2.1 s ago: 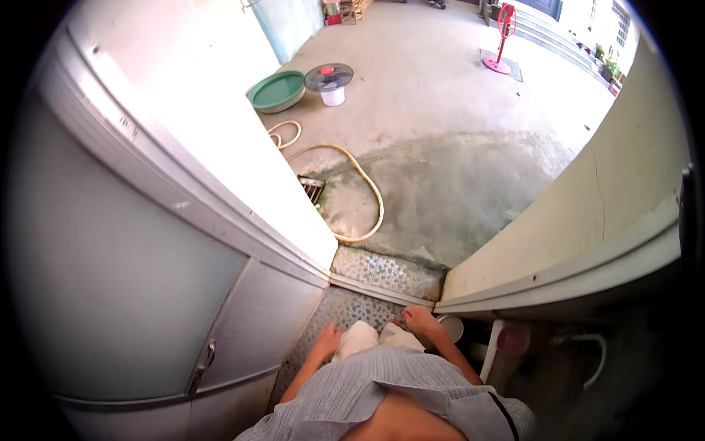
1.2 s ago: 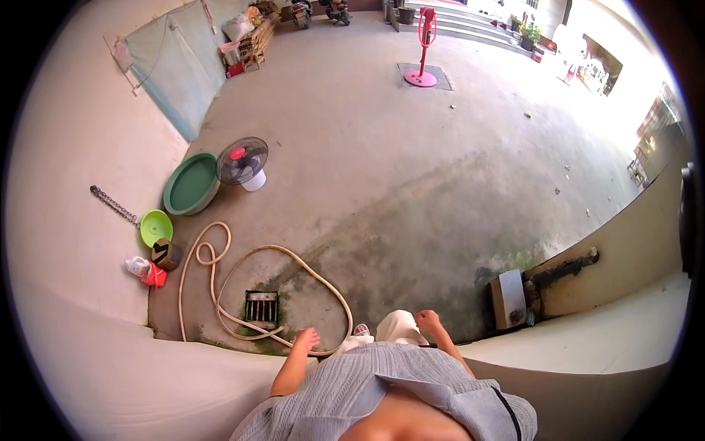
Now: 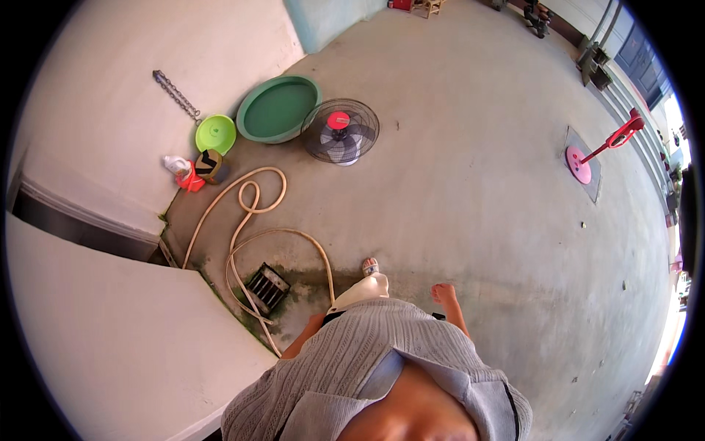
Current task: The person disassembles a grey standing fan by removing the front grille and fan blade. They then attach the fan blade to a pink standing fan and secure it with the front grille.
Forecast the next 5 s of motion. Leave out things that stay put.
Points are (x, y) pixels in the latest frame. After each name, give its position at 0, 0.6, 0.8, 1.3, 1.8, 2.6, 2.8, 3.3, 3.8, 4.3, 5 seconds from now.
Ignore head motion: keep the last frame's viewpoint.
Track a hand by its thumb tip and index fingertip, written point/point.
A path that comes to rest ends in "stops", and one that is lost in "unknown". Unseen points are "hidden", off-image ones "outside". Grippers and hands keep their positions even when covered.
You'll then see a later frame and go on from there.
left hand: (330, 318)/(326, 318) (372, 209)/(371, 206) (379, 177)/(378, 172) (418, 138)/(417, 136) (402, 150)/(401, 153) (301, 151)/(300, 164) (292, 154)/(292, 166) (298, 123)/(300, 134) (292, 123)/(294, 132) (295, 127)/(293, 138) (295, 136)/(305, 144)
right hand: (433, 288)/(431, 290) (431, 232)/(430, 235) (444, 205)/(442, 207) (473, 209)/(468, 208) (461, 214)/(456, 214) (388, 126)/(394, 134) (387, 127)/(391, 135) (386, 124)/(382, 134) (377, 127)/(369, 136) (377, 125)/(371, 136) (384, 124)/(375, 135)

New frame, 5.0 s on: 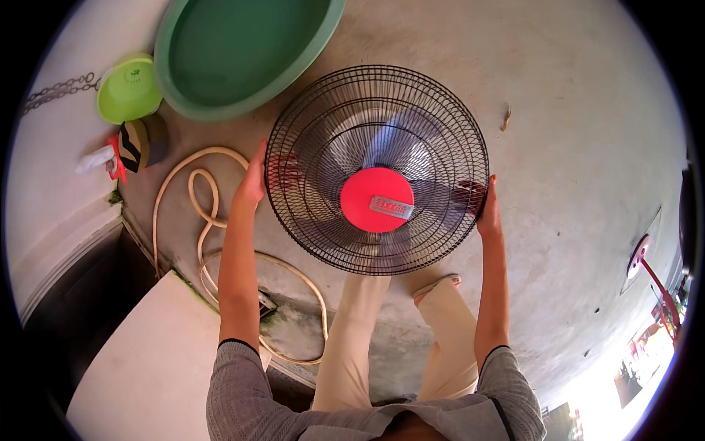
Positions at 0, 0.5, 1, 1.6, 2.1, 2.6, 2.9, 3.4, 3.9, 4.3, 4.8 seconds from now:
front wire grille with red center cap: (377, 193) (382, 194) (381, 197) (443, 277) outside outside outside (581, 416) (601, 373) (606, 340) (602, 328)
rear black wire grille: (377, 172) (379, 172) (381, 173) (444, 241) (423, 434) outside (536, 425) (580, 401) (599, 360) (602, 327) (599, 314)
translucent blue fan blade: (377, 183) (381, 183) (380, 186) (441, 255) outside outside (537, 429) (581, 405) (599, 364) (602, 331) (598, 319)
white plastic bucket: (377, 161) (378, 162) (378, 163) (446, 218) (441, 420) (506, 440) (545, 418) (586, 398) (603, 359) (607, 329) (605, 317)
left hand: (263, 141)/(290, 152) (273, 150)/(298, 152) (282, 149)/(304, 152) (323, 171)/(343, 182) (407, 405)/(407, 395) (533, 416)/(517, 420) (576, 385)/(564, 396) (612, 359)/(603, 367) (616, 319)/(609, 326) (608, 289)/(603, 295) (599, 280)/(595, 285)
right hand: (493, 176)/(461, 182) (502, 177)/(466, 170) (477, 166)/(448, 160) (508, 254)/(497, 243) (457, 421)/(454, 420) outside/(493, 436) (518, 426)/(523, 417) (564, 408)/(571, 398) (591, 367)/(595, 361) (600, 334)/(602, 328) (601, 318)/(601, 311)

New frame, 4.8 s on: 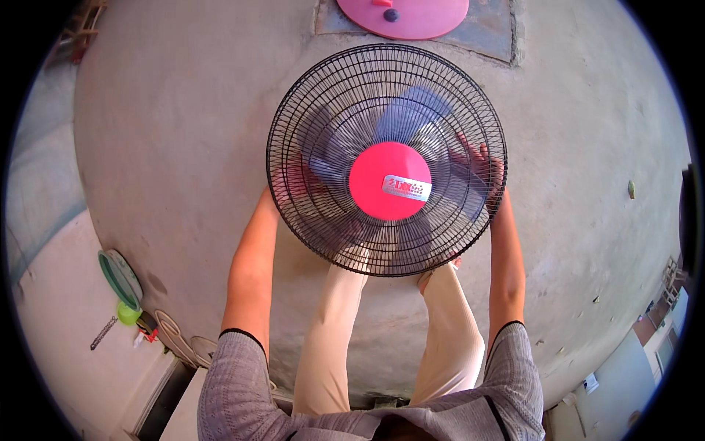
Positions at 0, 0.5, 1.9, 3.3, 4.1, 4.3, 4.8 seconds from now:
front wire grille with red center cap: (390, 178) (382, 183) (387, 168) (174, 321) (376, 173) (415, 160) (400, 151)
rear black wire grille: (387, 162) (381, 170) (386, 162) (388, 169) (564, 264) (568, 261) (491, 193)
translucent blue fan blade: (389, 171) (382, 177) (385, 165) (389, 174) (565, 276) (569, 276) (492, 199)
left hand: (290, 148)/(308, 154) (260, 164)/(278, 165) (279, 164)/(260, 154) (164, 363)/(154, 336) (362, 274)/(386, 255) (389, 257)/(415, 243) (382, 250)/(393, 234)
right hand: (494, 146)/(470, 138) (501, 158)/(475, 153) (495, 187)/(504, 174) (442, 249)/(443, 225) (536, 360)/(545, 336) (535, 360)/(544, 339) (512, 297)/(515, 268)

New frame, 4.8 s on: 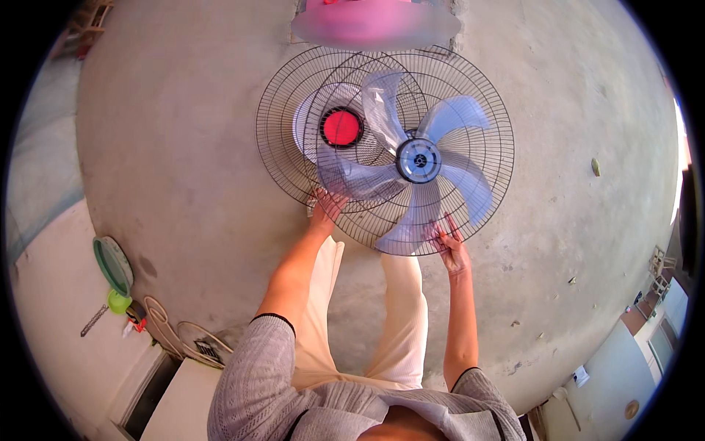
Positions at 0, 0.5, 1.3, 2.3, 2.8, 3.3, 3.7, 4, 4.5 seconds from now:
rear black wire grille: (415, 154) (348, 145) (387, 151) (524, 136) (532, 89) (549, 53) (524, 53) (506, 45) (528, 10)
translucent blue fan blade: (419, 160) (358, 152) (355, 155) (319, 158) (309, 171) (308, 222) stops
red plastic lock nut: hidden hidden hidden outside outside outside outside (335, 1) outside
left hand: (336, 209)/(345, 196) (305, 243)/(308, 223) (379, 181)/(346, 133) (345, 146)/(302, 134) (354, 120)/(331, 105) (358, 37)/(344, 32) (317, 38)/(306, 31) (323, 34)/(314, 36) (393, 28)/(387, 32)
right hand: (443, 237)/(446, 216) (396, 211)/(398, 190) (434, 234)/(438, 210) (538, 218)/(540, 200) (562, 171)/(557, 156) (580, 116)/(574, 109) (543, 102)/(546, 103) (537, 83)/(536, 86) (597, 72)/(586, 70)

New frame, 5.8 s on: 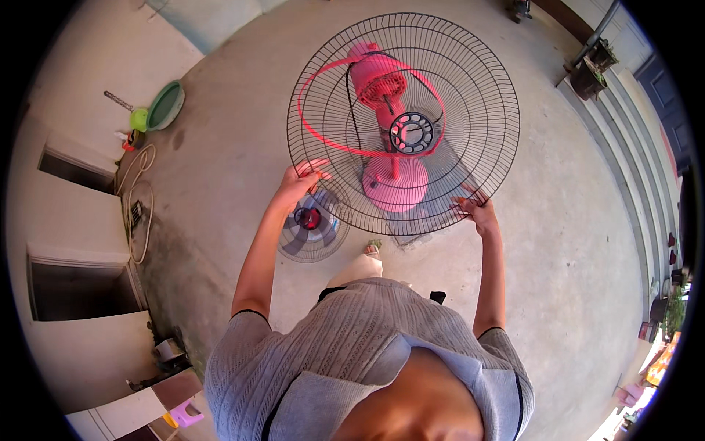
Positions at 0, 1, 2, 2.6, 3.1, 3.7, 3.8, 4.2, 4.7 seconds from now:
rear black wire grille: (410, 130) (399, 91) (410, 93) (417, 83) (418, 83) (419, 82) (422, 79) (432, 77) (435, 75)
red plastic lock nut: (312, 180) (382, 109) hidden (400, 144) (455, 100) (456, 86) (464, 81) (475, 65) (474, 59)
left hand: (324, 173)/(330, 162) (352, 141)/(349, 133) (340, 129)/(342, 137) (341, 145)/(349, 149) (406, 116)/(401, 119) (424, 100)/(404, 107) (427, 96)/(405, 104) (423, 84)/(399, 97) (417, 83)/(400, 92)
right hand: (467, 199)/(468, 185) (452, 115)/(451, 112) (482, 84)/(491, 63) (471, 42)/(460, 34) (473, 45)/(464, 35) (473, 45)/(463, 36) (471, 44)/(462, 35) stops

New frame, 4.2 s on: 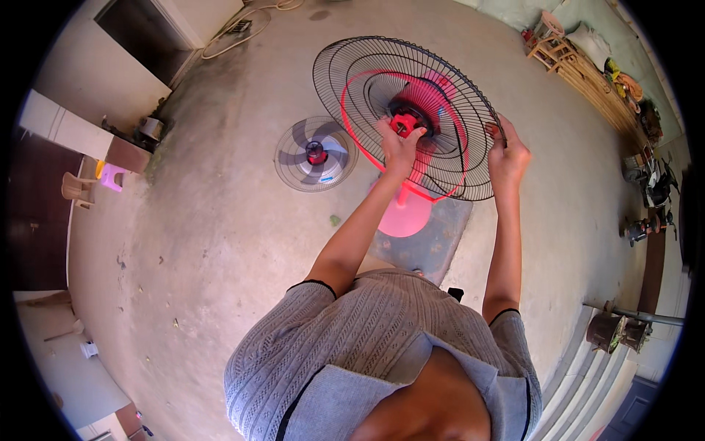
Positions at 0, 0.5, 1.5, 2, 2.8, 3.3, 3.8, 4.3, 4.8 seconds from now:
rear black wire grille: (409, 119) (410, 118) (413, 116) (414, 117) (425, 117) (410, 111) (401, 115) (419, 110) (420, 108)
red plastic lock nut: (403, 125) (402, 118) (402, 119) (403, 120) (397, 116) (402, 120) (373, 157) hidden hidden
left hand: (421, 128)/(389, 116) (419, 122)/(395, 113) (413, 121)/(391, 117) (409, 118)/(394, 118) (409, 114)/(394, 113) (413, 125)/(392, 116) (383, 148)/(376, 149) (385, 134)/(379, 141) (383, 118)/(362, 126)
right hand: (499, 131)/(496, 112) (497, 130)/(495, 110) (496, 130)/(493, 108) (498, 129)/(494, 105) (485, 131)/(492, 98) (479, 110)/(473, 77) (486, 105)/(475, 76) (494, 110)/(490, 88) (490, 129)/(510, 95)

